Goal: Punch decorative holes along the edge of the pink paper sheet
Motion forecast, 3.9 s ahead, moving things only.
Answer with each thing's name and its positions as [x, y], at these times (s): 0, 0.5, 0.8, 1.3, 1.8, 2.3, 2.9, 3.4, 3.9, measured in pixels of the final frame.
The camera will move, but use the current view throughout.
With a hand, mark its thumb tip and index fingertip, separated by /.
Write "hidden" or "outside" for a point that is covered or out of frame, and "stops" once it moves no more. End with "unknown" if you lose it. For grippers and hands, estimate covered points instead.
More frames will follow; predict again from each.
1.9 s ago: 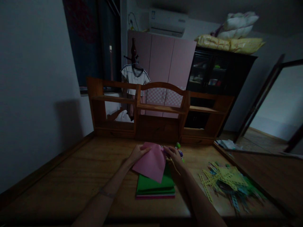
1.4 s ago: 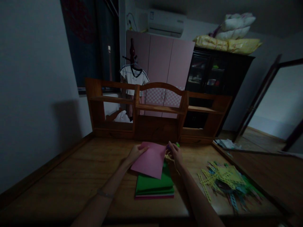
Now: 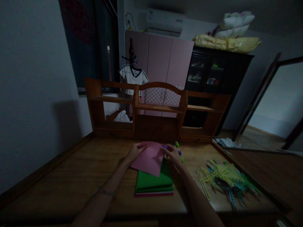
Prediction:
purple craft punch: [165, 148] [165, 148] [165, 148] [165, 148] [165, 148] [167, 149] [176, 143] stops
right hand: [163, 148]/[163, 149] [162, 148]/[162, 149] [162, 149]/[162, 149] [161, 149]/[162, 149] [162, 149]/[163, 150] [163, 148]/[164, 151] [183, 140]/[174, 144] [179, 141]/[172, 145] [178, 140]/[171, 145]

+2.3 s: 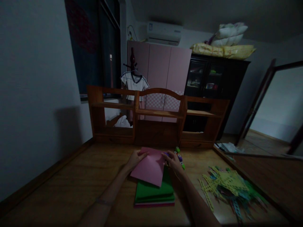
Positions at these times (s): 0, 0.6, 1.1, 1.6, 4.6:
pink paper sheet: [149, 166] [149, 165] [149, 164] [148, 161] [148, 160]
purple craft punch: [167, 156] [177, 149] [176, 150] [176, 150] hidden
right hand: [164, 154]/[165, 158] [184, 146]/[174, 150] [180, 147]/[173, 151] [179, 146]/[172, 151] [166, 151]/[163, 150]

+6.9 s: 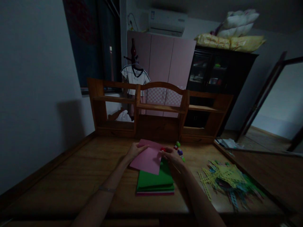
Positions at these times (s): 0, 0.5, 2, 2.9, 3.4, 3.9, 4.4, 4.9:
left hand: [148, 146]/[148, 147] [148, 147]/[147, 148] [148, 148]/[147, 149] [149, 147]/[148, 148] [147, 146]/[146, 149] [147, 146]/[145, 149] [148, 146]/[146, 146] [154, 148]/[155, 153]

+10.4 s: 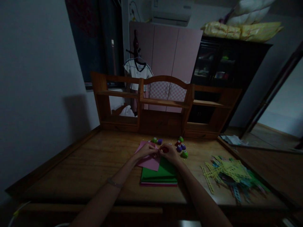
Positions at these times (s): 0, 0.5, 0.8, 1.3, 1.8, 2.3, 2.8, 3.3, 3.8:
red craft punch: [165, 149] [165, 149] [166, 149] [165, 150] [165, 150] [165, 150] [165, 151] [173, 144] [167, 148]
left hand: [159, 152]/[159, 155] [160, 151]/[159, 155] [159, 151]/[159, 155] [159, 150]/[159, 154] [159, 150]/[158, 154] [158, 152]/[158, 155] [159, 150]/[159, 153] [158, 149]/[160, 152] [156, 143]/[160, 148]
right hand: [161, 151]/[160, 150] [160, 151]/[160, 150] [161, 151]/[160, 150] [160, 151]/[160, 150] [160, 153]/[159, 151] [159, 152]/[160, 153] [161, 150]/[160, 150] [169, 141]/[168, 144] [163, 149]/[162, 148]

